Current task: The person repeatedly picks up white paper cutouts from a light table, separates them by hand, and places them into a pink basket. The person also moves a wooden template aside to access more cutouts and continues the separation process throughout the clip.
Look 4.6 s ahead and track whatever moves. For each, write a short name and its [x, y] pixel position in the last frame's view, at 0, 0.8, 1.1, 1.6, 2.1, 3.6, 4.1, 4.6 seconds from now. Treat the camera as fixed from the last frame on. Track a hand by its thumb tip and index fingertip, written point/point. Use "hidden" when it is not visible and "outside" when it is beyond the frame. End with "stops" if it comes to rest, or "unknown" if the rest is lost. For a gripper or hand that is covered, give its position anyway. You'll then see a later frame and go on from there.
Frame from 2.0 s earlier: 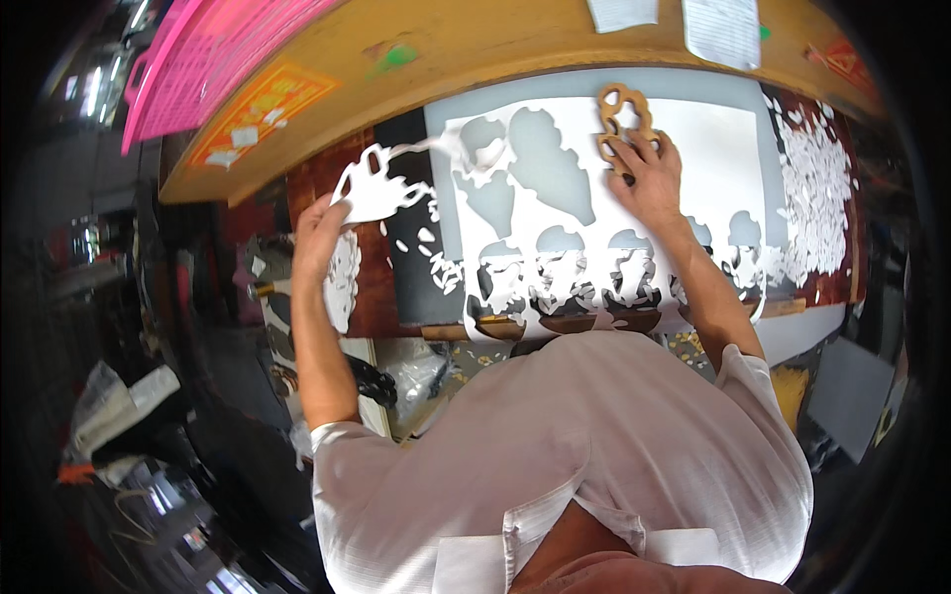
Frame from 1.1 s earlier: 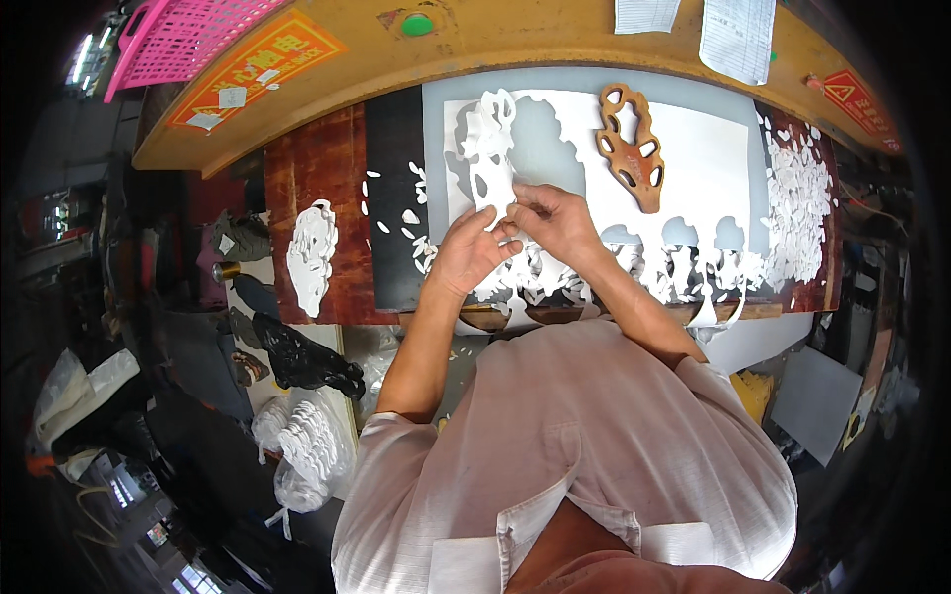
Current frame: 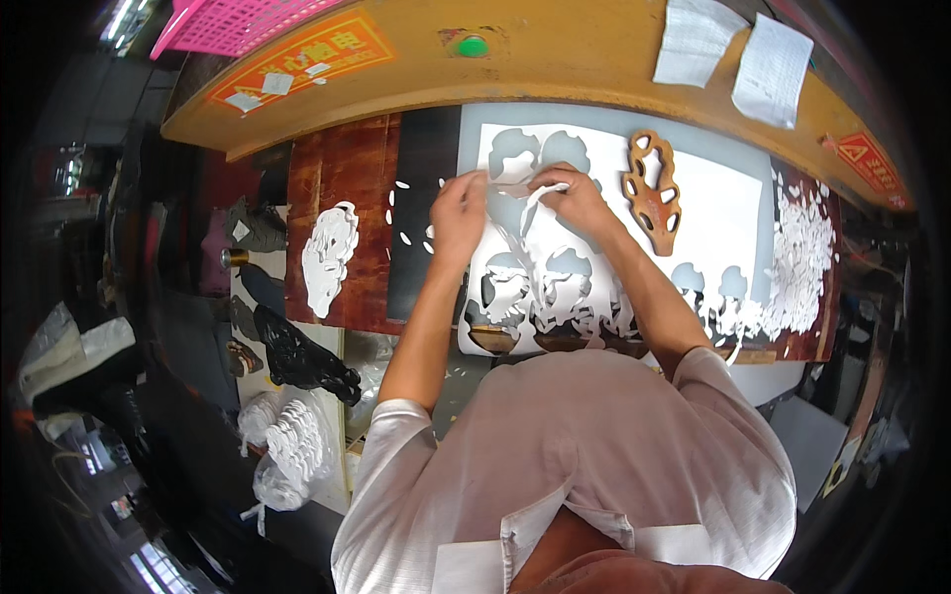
white perforated cutout: [523, 208] [546, 219] [550, 219] [575, 216] [587, 228] [326, 252] [317, 247] [317, 247]
left hand: [480, 179]/[482, 172] [470, 168]/[460, 172] [554, 211]/[543, 196] [479, 195]/[467, 179] [504, 231]/[554, 235] [368, 209]/[322, 195] [576, 246]/[577, 215] [577, 246]/[577, 215]
right hand: [539, 188]/[531, 177] [559, 209]/[557, 196] [558, 212]/[551, 210] [581, 209]/[572, 201] [565, 205]/[549, 196] [650, 225]/[668, 193] [635, 229]/[642, 201] [652, 219]/[663, 194]

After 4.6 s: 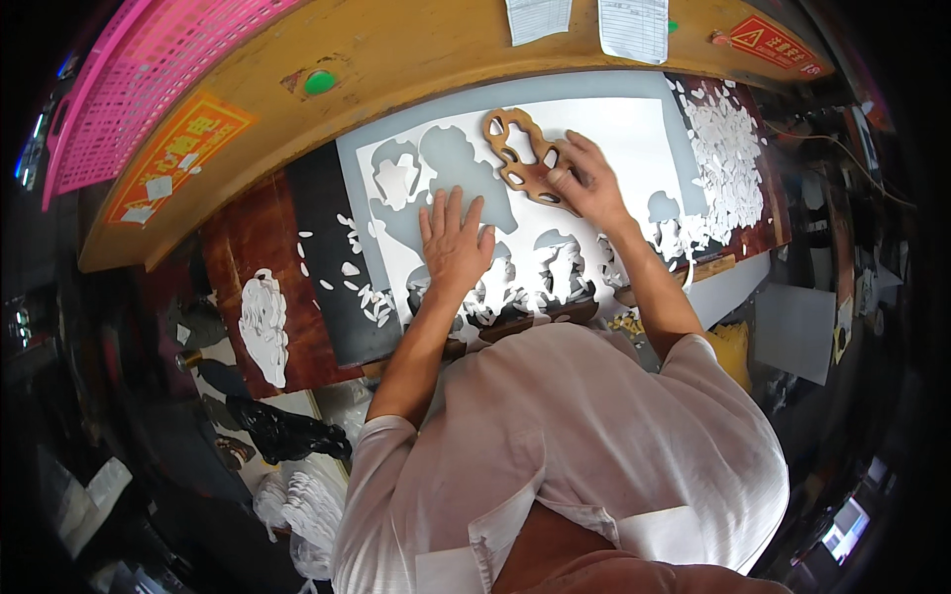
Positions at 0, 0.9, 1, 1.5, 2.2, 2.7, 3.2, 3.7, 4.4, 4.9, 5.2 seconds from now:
brown cutting die template: [525, 156] hidden hidden hidden [507, 132] [529, 84] [570, 47] [569, 88] [575, 77] [578, 74] [593, 71]
white perforated cutout: hidden hidden hidden hidden hidden [512, 109] [506, 104] [506, 95] [513, 90] [479, 79] [529, 89]
large white sheet with cut holes: [523, 220] [534, 235] [530, 206] [554, 228] [520, 153] [519, 147] [526, 138] stops
sliding wooden press table with grey cutting board: [498, 220] [528, 250] [523, 223] [541, 243] [504, 153] stops
left hand: [490, 231]/[479, 200] [481, 256]/[471, 261] [480, 239]/[468, 243] [488, 249]/[476, 257] [552, 180]/[541, 190] [569, 174]/[541, 142] [557, 142]/[521, 136] [553, 138]/[533, 129] [552, 132]/[524, 119] [438, 65]/[450, 89] [516, 72]/[498, 86]
right hand: [553, 176]/[557, 147] [643, 160]/[662, 139] [625, 170]/[629, 155] [588, 228]/[594, 233] [520, 175]/[508, 140] [532, 88]/[520, 89] [582, 86]/[573, 61] [575, 126]/[568, 101] [577, 113]/[567, 87] [583, 110]/[571, 79] [544, 115]/[525, 109]

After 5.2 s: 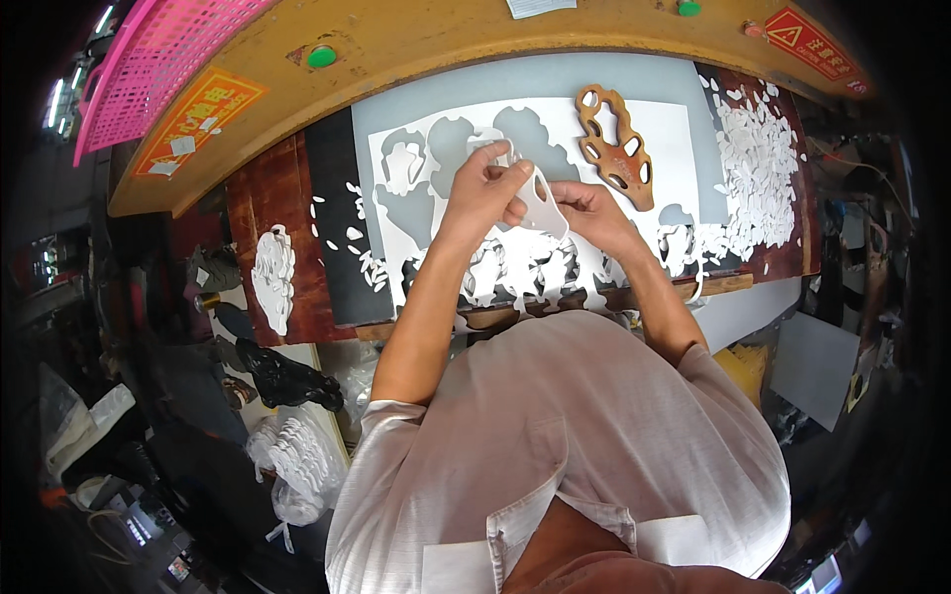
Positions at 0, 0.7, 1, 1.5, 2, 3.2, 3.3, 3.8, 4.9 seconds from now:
white perforated cutout: [532, 196] [521, 186] [550, 217] [555, 220] [576, 246] [330, 397] [304, 361] [267, 287] [193, 135]
left hand: [524, 161]/[508, 153] [545, 225]/[524, 226] [447, 190]/[436, 184] [523, 143]/[527, 153] [515, 176]/[518, 169] [380, 257]/[396, 228] [323, 258]/[336, 238] [271, 263]/[272, 265] [519, 206]/[512, 169]
right hand: [547, 212]/[533, 188] [559, 210]/[545, 206] [587, 241]/[576, 236] [589, 253]/[582, 251] [623, 260]/[615, 251] [474, 313]/[468, 306] [481, 310]/[477, 304] [538, 278]/[535, 278] [634, 190]/[633, 159]

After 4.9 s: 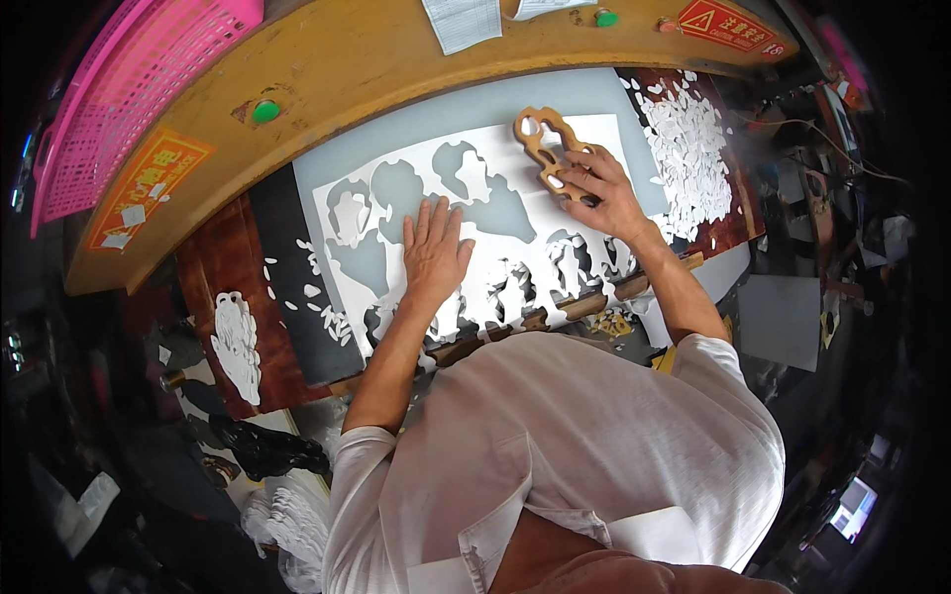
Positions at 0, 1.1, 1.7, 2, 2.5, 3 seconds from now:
brown cutting die template: [556, 154] hidden hidden hidden [498, 115] [509, 62]
large white sheet with cut holes: [490, 235] [499, 251] [466, 140] [484, 182] [467, 188] [450, 177]
sliding wooden press table with grey cutting board: [478, 227] [505, 259] [455, 149] [481, 191] [463, 190] [463, 190]
left hand: [468, 242]/[455, 209] [489, 294]/[487, 295] [458, 137]/[453, 140] [466, 197]/[462, 201] [558, 171]/[558, 165] [556, 137]/[540, 127]
right hand: [570, 201]/[563, 173] [646, 185]/[656, 166] [558, 125]/[561, 122] [580, 174]/[582, 168] [531, 159]/[507, 114] [523, 61]/[511, 71]

